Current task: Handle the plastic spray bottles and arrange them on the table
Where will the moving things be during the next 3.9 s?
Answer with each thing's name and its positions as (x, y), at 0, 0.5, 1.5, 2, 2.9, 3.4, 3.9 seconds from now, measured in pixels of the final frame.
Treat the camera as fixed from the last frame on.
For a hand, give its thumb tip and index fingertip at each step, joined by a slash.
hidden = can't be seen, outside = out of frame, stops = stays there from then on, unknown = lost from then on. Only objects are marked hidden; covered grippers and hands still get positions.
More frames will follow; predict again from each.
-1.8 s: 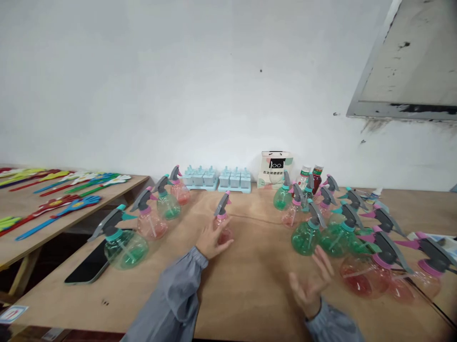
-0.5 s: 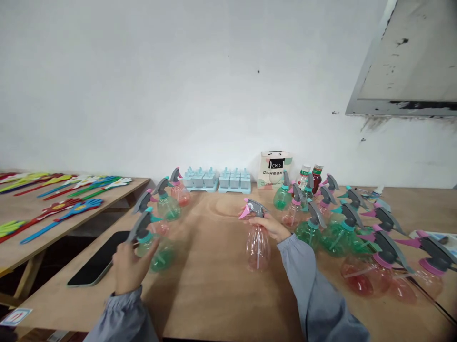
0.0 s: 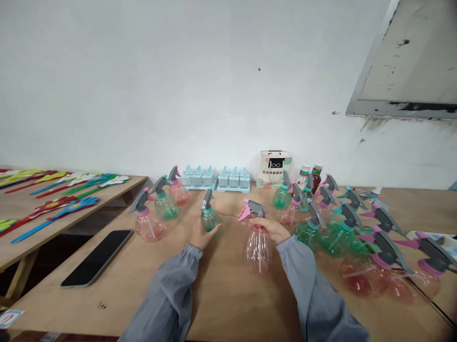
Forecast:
pink spray bottle: (258, 243) (255, 242) (249, 242) (245, 240) (329, 269) (330, 266) (328, 265)
green spray bottle: (209, 215) (209, 216) (210, 217) (210, 217) (211, 217) (211, 218) (216, 221)
right hand: (247, 222)/(245, 218) (251, 220)/(247, 219) (248, 219)/(243, 220) (246, 216)/(243, 218) (327, 246)/(340, 233) (328, 264)/(335, 248) (310, 296)/(315, 285)

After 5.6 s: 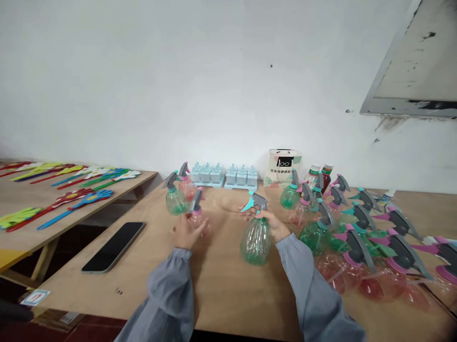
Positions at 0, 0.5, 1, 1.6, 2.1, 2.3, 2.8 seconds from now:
green spray bottle: (256, 235) (257, 235) (256, 235) (255, 234) (253, 229) (261, 222) (268, 216)
pink spray bottle: (198, 218) (212, 221) stops
left hand: (205, 219)/(192, 215) (217, 224)/(208, 215) stops
right hand: (254, 215)/(245, 208) (254, 213)/(250, 213) (255, 215)/(251, 213) (256, 212)/(251, 212) (253, 207)/(253, 208) (258, 204)/(259, 204) (263, 199)/(273, 193)

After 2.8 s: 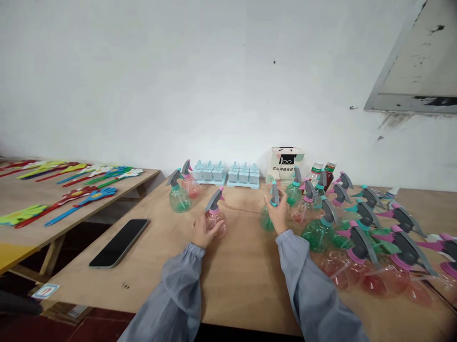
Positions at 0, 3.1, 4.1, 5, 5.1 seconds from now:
green spray bottle: (271, 213) (273, 188) stops
pink spray bottle: (215, 219) (266, 237) hidden (257, 236) (259, 235)
green spray bottle: (179, 195) (203, 208) (217, 219) stops
left hand: (220, 221)/(211, 211) (212, 215)/(199, 205) (221, 225)/(210, 213) stops
right hand: (265, 196)/(276, 190) (260, 215)/(244, 205) unknown

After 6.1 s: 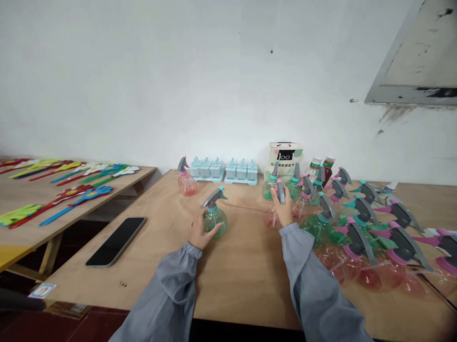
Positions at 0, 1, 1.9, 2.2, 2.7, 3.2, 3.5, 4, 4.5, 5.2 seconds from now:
pink spray bottle: (275, 211) (275, 202) stops
green spray bottle: (215, 217) (217, 218) (253, 232) (254, 230) (254, 236) (253, 244) (254, 250) (253, 252) (253, 250) (283, 228)
pink spray bottle: (187, 181) (187, 181) (195, 184) (197, 185) (205, 197) (207, 226) stops
right hand: (272, 189)/(275, 186) (267, 214)/(282, 204) (247, 222)/(242, 204) (246, 213)/(241, 200) (251, 206)/(244, 199) (255, 212)/(249, 212) (255, 217)/(246, 214) (253, 223)/(249, 221) (256, 219)/(254, 221) (277, 210)/(282, 202)

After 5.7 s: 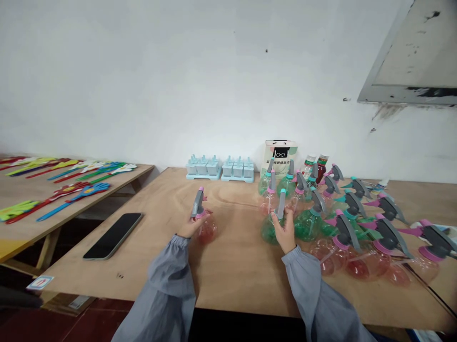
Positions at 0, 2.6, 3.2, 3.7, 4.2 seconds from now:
pink spray bottle: (204, 223) (221, 242) (227, 239) stops
left hand: (211, 213)/(209, 211) (230, 220)/(231, 217) (230, 216)/(231, 211) (228, 215)/(229, 211) (227, 213)/(226, 211)

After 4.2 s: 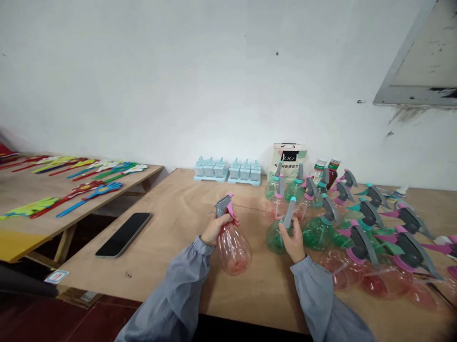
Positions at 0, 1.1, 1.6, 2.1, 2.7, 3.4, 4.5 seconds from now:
green spray bottle: (279, 232) (280, 232) (280, 232) (269, 237) (255, 248) (250, 253) (249, 265)
pink spray bottle: (233, 242) (204, 220) (195, 197) (188, 178) stops
left hand: (235, 217)/(233, 216) (211, 225)/(197, 212) unknown
right hand: (280, 223)/(282, 221) (278, 224)/(279, 220) (269, 238)/(287, 223) (259, 249)/(273, 230) (251, 262)/(258, 232) (246, 295)/(256, 234) (259, 325)/(244, 244)

